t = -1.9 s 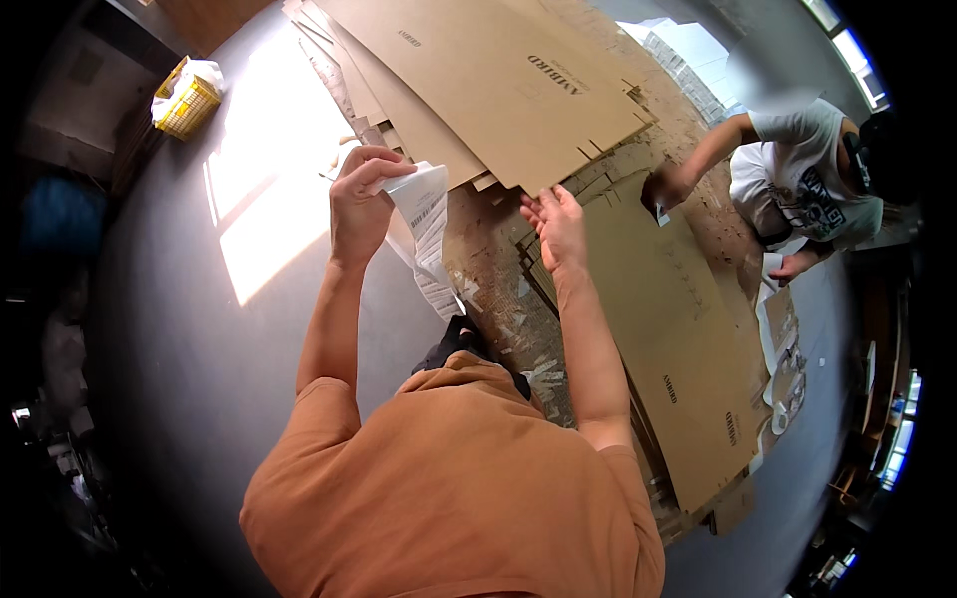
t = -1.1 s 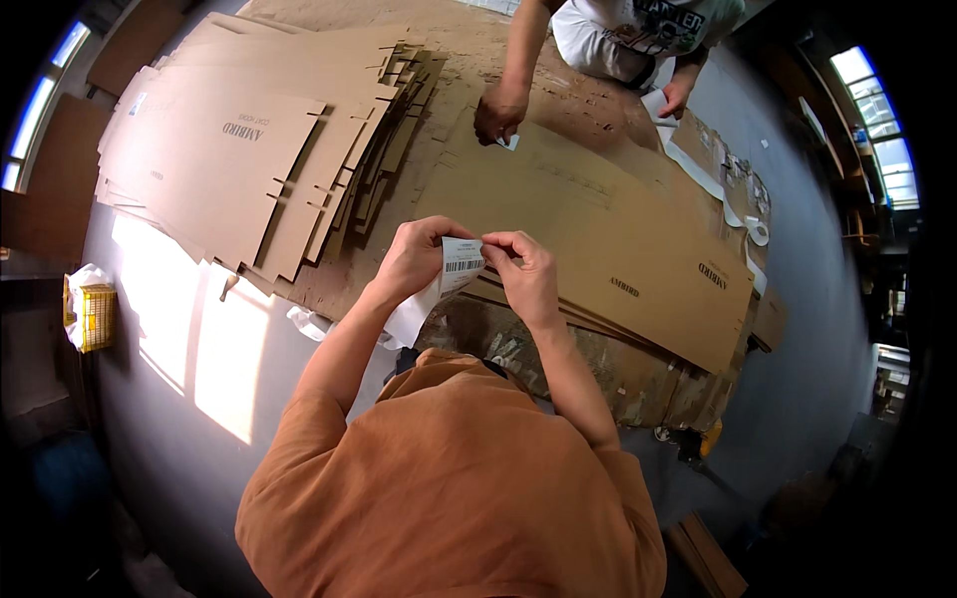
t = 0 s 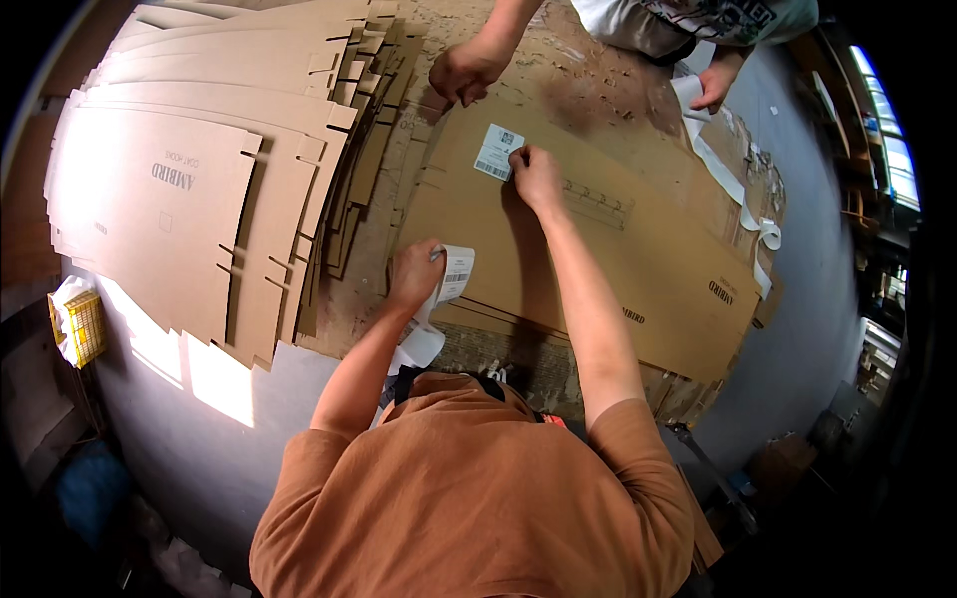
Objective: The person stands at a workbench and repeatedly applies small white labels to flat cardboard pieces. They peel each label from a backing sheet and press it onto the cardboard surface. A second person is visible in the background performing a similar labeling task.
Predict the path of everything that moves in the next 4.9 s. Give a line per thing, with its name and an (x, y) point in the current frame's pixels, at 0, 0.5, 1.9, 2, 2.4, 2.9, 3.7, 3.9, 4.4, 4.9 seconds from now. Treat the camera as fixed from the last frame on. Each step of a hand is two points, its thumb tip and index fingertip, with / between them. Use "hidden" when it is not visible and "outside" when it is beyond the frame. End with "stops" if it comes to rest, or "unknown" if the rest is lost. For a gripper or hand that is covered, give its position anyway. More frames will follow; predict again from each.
white label backing strip: (437, 296) (441, 296) (477, 418) (476, 415) (470, 376) (413, 326) (429, 325) (404, 323) (456, 344) (483, 331)
flat cardboard sheet: hidden hidden (597, 248) (597, 248) (597, 248) (597, 248) (597, 248) (597, 248) (633, 258) (612, 247)
small white barcode label: hidden hidden (533, 450) (545, 467) (586, 306) (509, 170) stops
left hand: (445, 252)/(438, 250) (445, 256)/(440, 254) (486, 391)/(480, 381) (474, 388)/(472, 378) (467, 365)/(465, 354) (379, 315)/(387, 296) (405, 297)/(413, 280) (368, 297)/(378, 281) (463, 309)/(471, 303) (488, 298)/(503, 289)
right hand: (515, 156)/(516, 161) (537, 169)/(559, 160) (551, 404)/(552, 401) (557, 401)/(558, 395) (588, 270)/(583, 268) (516, 166)/(515, 169) (508, 164)/(533, 153) (542, 189)/(555, 187) (693, 354)/(706, 356) (702, 348)/(703, 352)

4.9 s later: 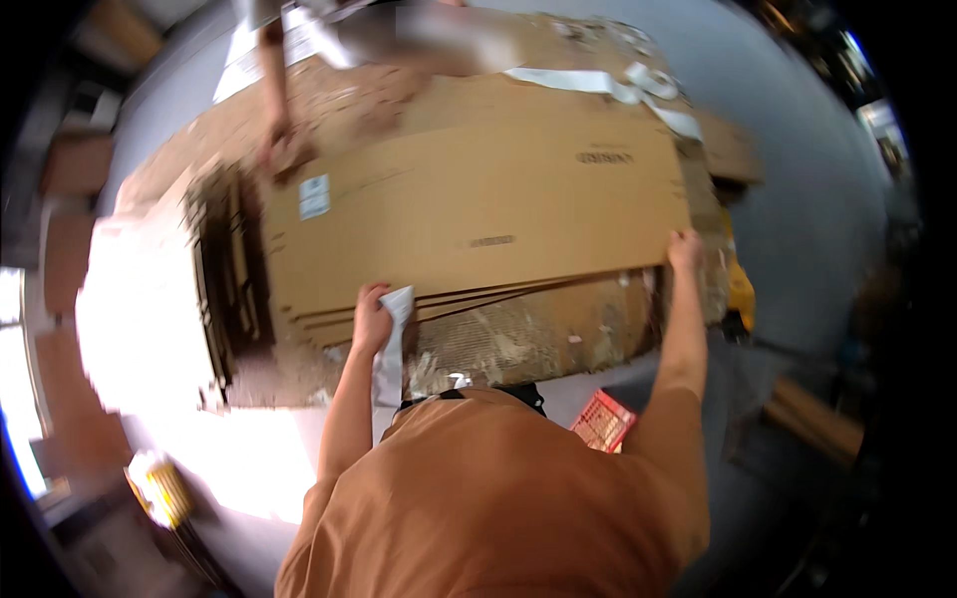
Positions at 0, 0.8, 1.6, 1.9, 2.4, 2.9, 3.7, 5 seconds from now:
white label backing strip: (393, 336) (398, 333) (227, 399) (241, 457) (220, 446) (216, 408) (337, 309) (344, 315)
flat cardboard sheet: (481, 202) (487, 200) (220, 248) (142, 280) (148, 325) stops
small white barcode label: hidden hidden hidden hidden hidden (199, 375) (332, 223) (332, 207)
left hand: (381, 307)/(390, 293) (396, 305)/(402, 299) (193, 396)/(185, 384) (226, 475)/(197, 458) (200, 436)/(191, 433) (196, 364)/(186, 353) (317, 288)/(318, 288) (324, 289)/(324, 289)
right hand: (671, 233)/(678, 236) (726, 215)/(720, 220) (529, 247)/(521, 231) (263, 274)/(264, 262) (206, 388)/(193, 353) (201, 367)/(187, 351) (342, 213)/(343, 213) (341, 201)/(349, 185)

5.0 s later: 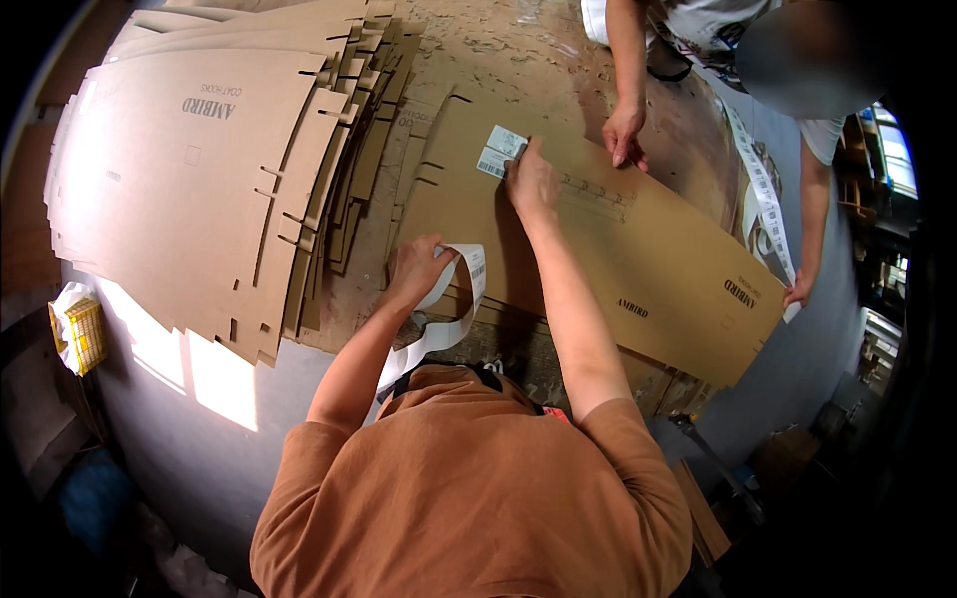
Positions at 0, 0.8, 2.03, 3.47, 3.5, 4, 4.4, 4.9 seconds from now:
white label backing strip: (461, 292) (437, 366) (457, 313) (497, 348) (498, 349) (509, 352) (512, 342) (508, 391)
flat cardboard sheet: hidden (650, 372) (650, 372) (686, 318) (687, 318) (659, 289) (685, 302) (666, 125)
small white barcode label: hidden (460, 382) (495, 167) (508, 173) (508, 173) (508, 170) (528, 184) outside
left hand: (451, 252)/(444, 247) (430, 327)/(430, 315) (454, 287)/(453, 282) (512, 320)/(517, 312) (515, 320)/(519, 313) (524, 323)/(523, 319) (524, 309)/(530, 303) (530, 352)/(538, 351)
right hand: (511, 164)/(528, 152) (479, 343)/(475, 310) (512, 159)/(512, 158) (693, 358)/(705, 360) (696, 359)/(708, 362) (717, 347)/(721, 353) (770, 367)/(768, 360) (798, 367)/(793, 361)

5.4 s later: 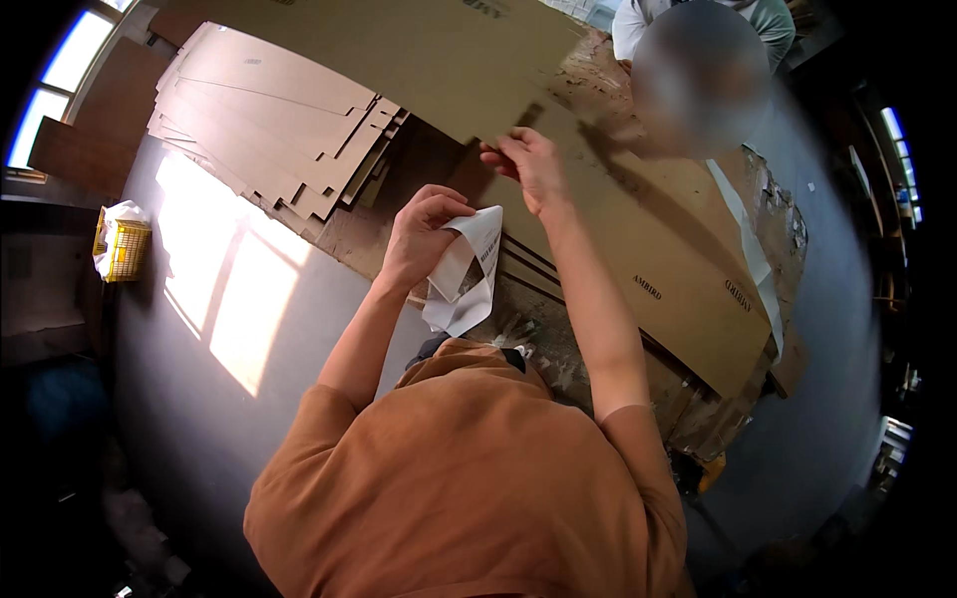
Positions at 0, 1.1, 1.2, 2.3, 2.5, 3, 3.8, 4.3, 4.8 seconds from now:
white label backing strip: (470, 269) (498, 238) (499, 238) (499, 254) (491, 276) (502, 294) (536, 262) (359, 222) (333, 253)
flat cardboard sheet: (419, 45) (331, 70) (331, 70) (331, 70) (331, 70) (331, 70) (331, 70) (331, 70) hidden
flat cardboard sheet: (643, 247) (643, 247) (643, 247) (643, 247) (643, 247) (642, 251) (642, 253) (415, 86) (315, 71)
left hand: (464, 226)/(472, 211) (490, 209)/(491, 207) (490, 210)/(490, 207) (483, 224)/(481, 223) (492, 245)/(491, 242) (512, 260)/(514, 252) (549, 228)/(555, 228) (320, 182)/(325, 170) (331, 240)/(327, 230)
right hand: (502, 135)/(496, 137) (566, 153)/(564, 154) (565, 151)/(563, 153) (605, 203)/(610, 207) (672, 307)/(678, 309) (723, 373)/(726, 383) (734, 428)/(731, 426) (621, 260)/(617, 250) (409, 122)/(421, 126)

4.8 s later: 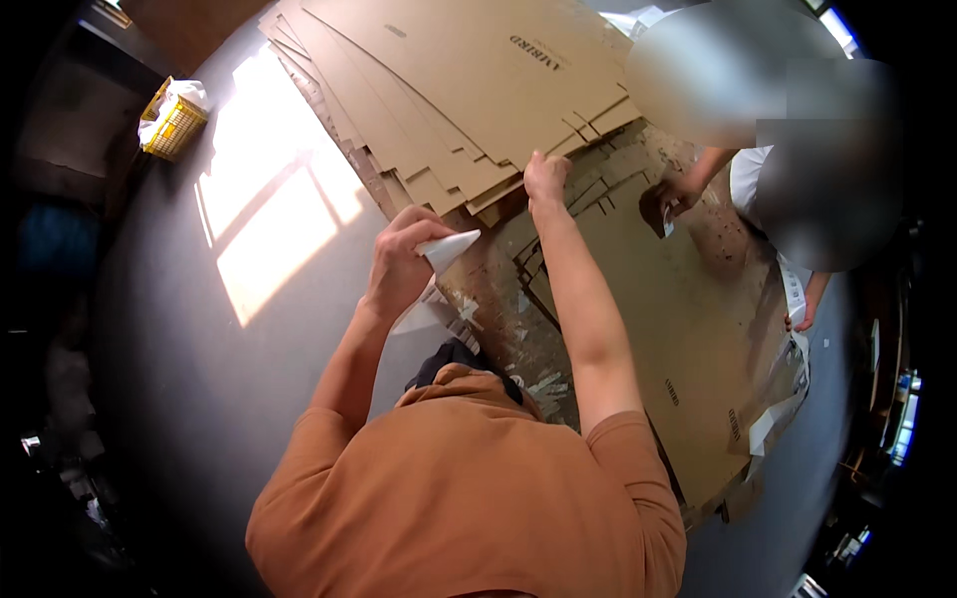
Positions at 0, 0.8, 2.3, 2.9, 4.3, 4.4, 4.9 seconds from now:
white label backing strip: (441, 262) (562, 296) (536, 294) (537, 289) (530, 305) (532, 303) (538, 300)
small white barcode label: hidden (632, 270) (630, 221) (654, 219) hidden hidden hidden
small white barcode label: hidden hidden hidden hidden (648, 236) (639, 225) (629, 219)
left hand: (443, 247)/(446, 237) (585, 264)/(579, 256) (558, 273)/(551, 270) (557, 265)/(558, 263) (555, 279)/(552, 278) (557, 279)/(554, 278) (559, 272)/(554, 271)
right hand: (532, 154)/(538, 161) (636, 285)/(637, 285) (635, 232)/(641, 235) (577, 293)/(591, 264) (651, 245)/(649, 247) (645, 237)/(643, 238) (634, 229)/(633, 232)

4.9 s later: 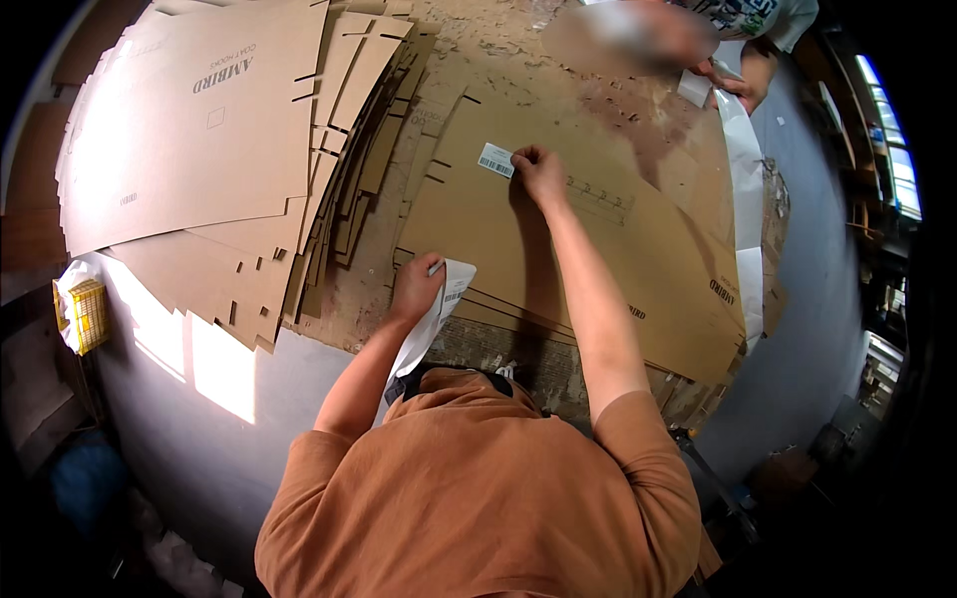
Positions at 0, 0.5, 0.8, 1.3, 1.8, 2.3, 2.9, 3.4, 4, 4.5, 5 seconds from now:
white label backing strip: (441, 306) (439, 306) (432, 323) (427, 362) (463, 361) (487, 327) (445, 288) (450, 290) (268, 313) (447, 360) (468, 338)
flat cardboard sheet: (583, 239) (583, 239) (583, 239) (583, 239) (583, 239) (583, 239) (599, 237) (656, 243) (162, 177) stops
small white barcode label: (496, 160) (497, 160) (497, 160) (497, 160) (497, 160) (497, 160) (497, 160) (539, 140) (100, 106) hidden hidden
small white barcode label: hidden hidden hidden (433, 313) (474, 326) (526, 293) (610, 318) (615, 355) (661, 372) (574, 213) (494, 162)
left hand: (446, 264)/(442, 263) (444, 264)/(440, 262) (451, 281)/(443, 281) (409, 303)/(402, 308) (465, 322)/(468, 311) (476, 282)/(475, 271) (413, 240)/(412, 228) (428, 225)/(436, 215) (176, 299)/(159, 276) (437, 332)/(445, 324) (459, 314)/(465, 306)
right hand: (513, 158)/(514, 159) (521, 159)/(544, 147) (492, 261)/(490, 233) (469, 356)/(469, 289) (497, 342)/(495, 308) (554, 293)/(554, 289) (621, 339)/(623, 329) (639, 367)/(637, 361) (677, 382)/(679, 375) (593, 222)/(588, 219) (509, 158)/(510, 162)

